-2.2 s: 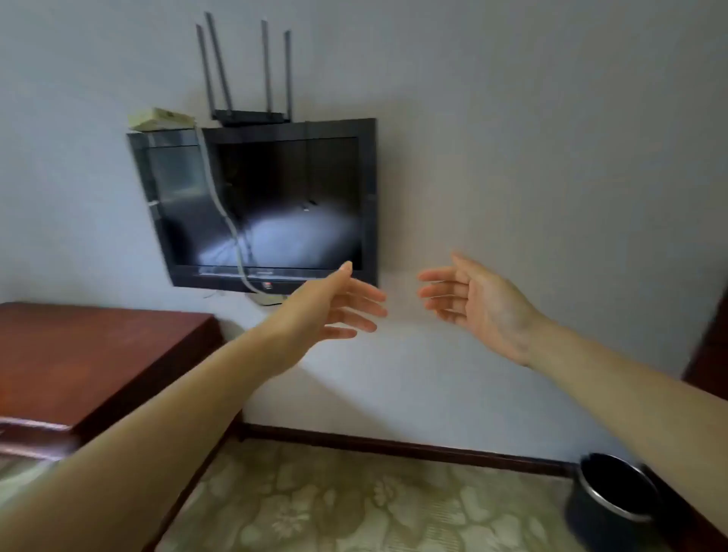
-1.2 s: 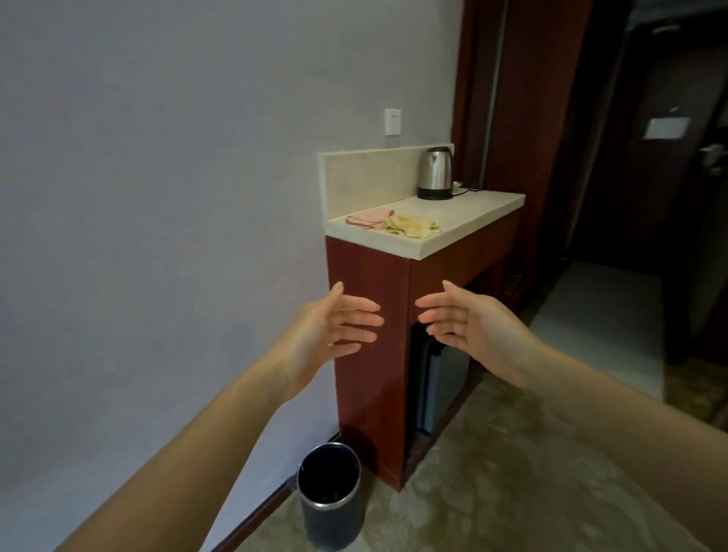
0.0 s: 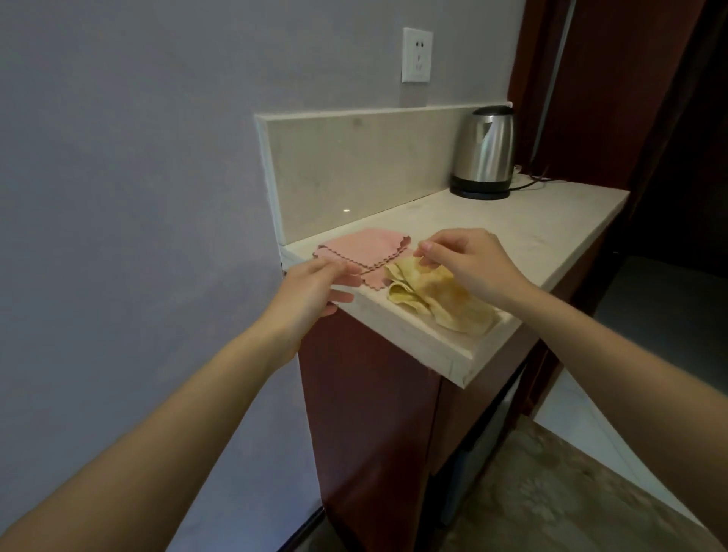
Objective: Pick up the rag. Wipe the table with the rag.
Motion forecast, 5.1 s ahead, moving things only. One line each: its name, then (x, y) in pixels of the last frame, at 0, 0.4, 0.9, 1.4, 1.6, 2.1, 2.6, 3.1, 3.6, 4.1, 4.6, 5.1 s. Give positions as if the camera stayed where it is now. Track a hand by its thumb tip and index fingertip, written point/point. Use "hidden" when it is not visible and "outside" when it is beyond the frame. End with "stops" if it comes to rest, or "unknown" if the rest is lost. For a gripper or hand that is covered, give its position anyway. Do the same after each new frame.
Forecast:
yellow rag: (441, 298) (440, 294) (420, 286) outside hidden hidden hidden hidden hidden hidden hidden hidden
left hand: (345, 262)/(365, 269) (411, 271)/(391, 247) (393, 292)/(390, 268) outside unknown
right hand: (420, 244)/(414, 254) (433, 260)/(441, 242) (418, 274)/(419, 266) outside unknown

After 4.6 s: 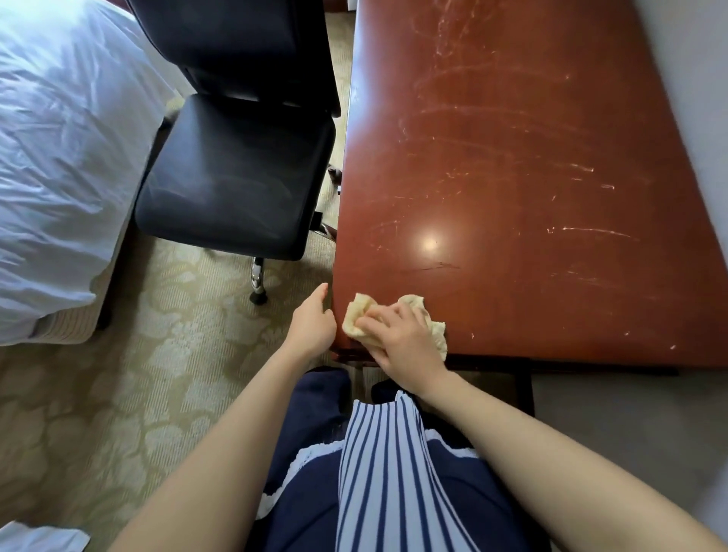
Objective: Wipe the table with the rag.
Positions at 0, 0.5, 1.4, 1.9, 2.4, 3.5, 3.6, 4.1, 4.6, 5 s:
yellow rag: (389, 319) (469, 259) (435, 304) (435, 219) (413, 310) (442, 315) (455, 333) (586, 331) (701, 328) (539, 333)
left hand: (325, 307)/(323, 279) (321, 317)/(329, 284) (321, 316)/(328, 286) (337, 324)/(331, 283) (361, 346)/(349, 267) (378, 355)/(380, 275) (375, 355)/(378, 276) (430, 348)/(445, 278) (470, 351)/(489, 278) (474, 362)/(506, 277)
right hand: (366, 340)/(363, 327) (461, 264)/(460, 249) (433, 324)/(424, 314) (414, 219)/(407, 204) (397, 334)/(381, 318) (427, 333)/(421, 314) (440, 350)/(431, 333) (590, 351)/(589, 325) (678, 332)/(689, 318) (525, 353)/(524, 330)

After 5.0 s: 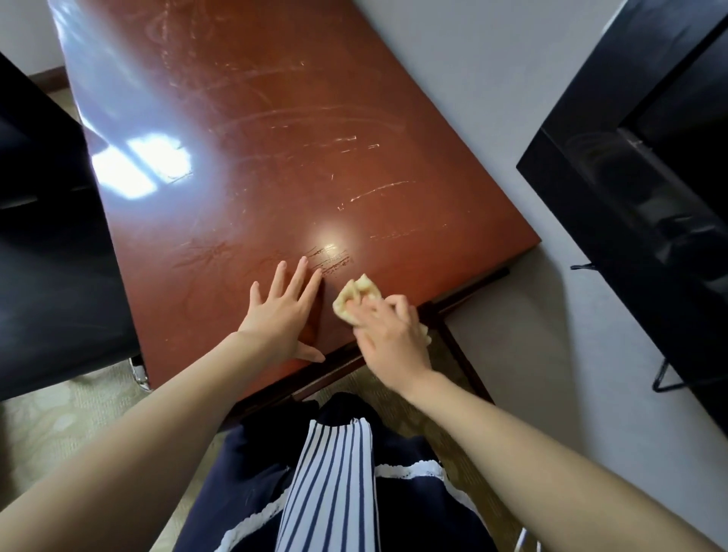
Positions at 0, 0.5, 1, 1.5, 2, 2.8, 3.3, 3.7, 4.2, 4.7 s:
yellow rag: (364, 303) (441, 271) (516, 216) (390, 271) (429, 257) (407, 227) (421, 260) (477, 194) (406, 191) (391, 270)
left hand: (323, 360)/(315, 266) (308, 362)/(319, 274) (305, 360)/(321, 274) stops
right hand: (361, 327)/(350, 307) (449, 288)/(439, 265) (515, 231)/(513, 200) (374, 291)/(358, 269) (439, 276)/(420, 260) (385, 234)/(377, 222) (438, 272)/(423, 256) (470, 183)/(469, 170) (382, 198)/(373, 183) (385, 297)/(363, 286)

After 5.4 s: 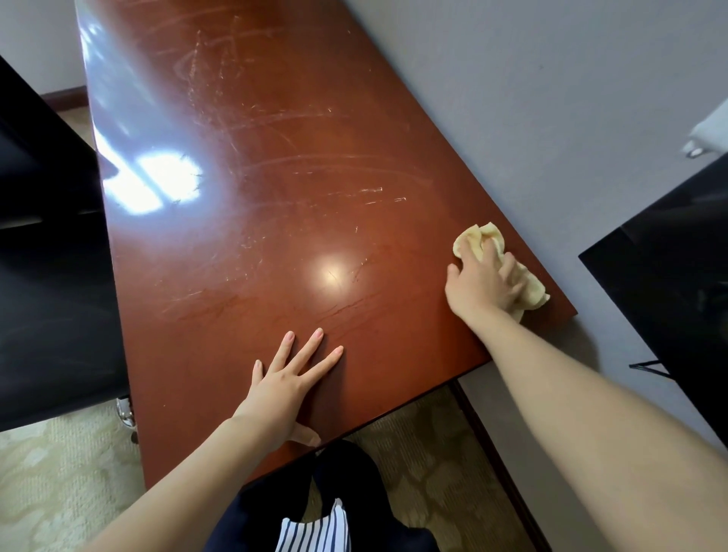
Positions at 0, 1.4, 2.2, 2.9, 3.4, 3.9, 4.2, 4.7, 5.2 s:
yellow rag: (496, 262) (447, 307) (346, 288) (261, 366) (303, 315) (292, 284) (246, 379) (350, 351) (352, 286)
left hand: (314, 442)/(328, 338) (319, 437)/(331, 334) (241, 453)/(155, 364) (234, 449)/(158, 361) (229, 456)/(154, 365) (233, 454)/(158, 363) (226, 451)/(153, 363) (229, 457)/(158, 367) (181, 426)/(177, 366)
right hand: (455, 266)/(458, 243) (431, 312)/(407, 289) (362, 308)/(335, 301) (254, 398)/(223, 395) (327, 320)/(302, 326) (279, 298)/(257, 283) (239, 408)/(204, 402) (365, 361)/(336, 362) (341, 281)/(334, 265)

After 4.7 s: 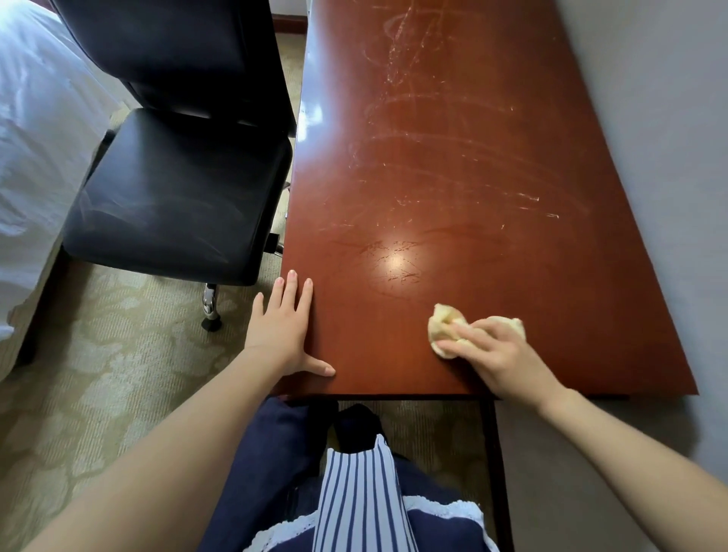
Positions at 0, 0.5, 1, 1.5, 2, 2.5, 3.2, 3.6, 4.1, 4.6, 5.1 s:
yellow rag: (464, 331) (487, 276) (301, 265) (363, 355) (514, 335) (392, 344) (321, 239) (398, 225) (425, 218) (332, 243) (398, 249)
left hand: (335, 370)/(306, 273) (315, 327)/(321, 279) (233, 281)/(260, 242) (311, 281)/(351, 253) (338, 281)/(395, 261) (315, 253)/(371, 237) (297, 211)/(368, 172) (298, 214)/(364, 164) (302, 213)/(362, 159) (303, 209)/(360, 158) (304, 208)/(360, 165)
right hand: (473, 346)/(450, 335) (479, 267)/(475, 252) (287, 276)/(277, 253) (354, 377)/(340, 343) (493, 340)/(506, 312) (366, 347)/(387, 319) (305, 243)/(314, 211) (391, 219)/(399, 218) (411, 225)/(413, 194) (316, 258)/(301, 236) (396, 257)/(402, 232)

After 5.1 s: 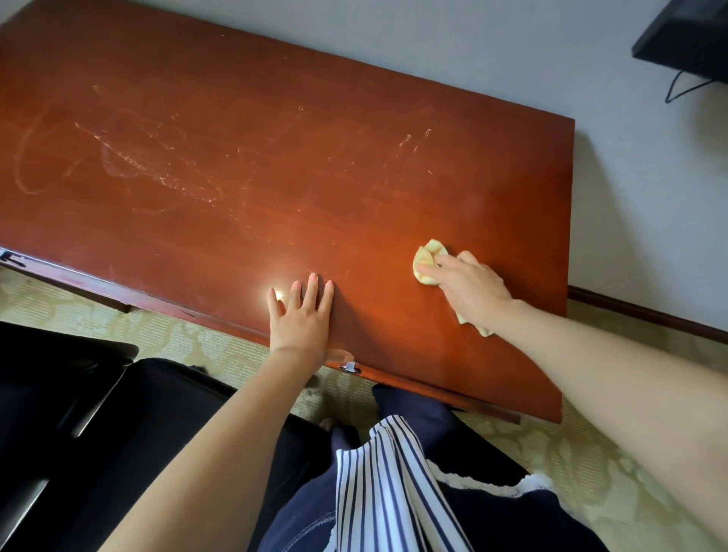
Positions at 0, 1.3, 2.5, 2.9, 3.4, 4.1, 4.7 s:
yellow rag: (439, 269) (472, 340) (444, 225) (492, 210) (525, 166) (510, 215) (562, 124)
left hand: (354, 351)/(326, 274) (391, 346)/(392, 261) (407, 295)/(409, 212) (414, 278)/(418, 200) (420, 265)/(436, 189) (433, 252)/(470, 174) (450, 249)/(483, 173)
right hand: (449, 273)/(418, 259) (505, 345)/(457, 339) (447, 242)/(420, 229) (508, 220)/(483, 205) (517, 179)/(497, 151) (528, 224)/(499, 213) (572, 137)/(551, 118)

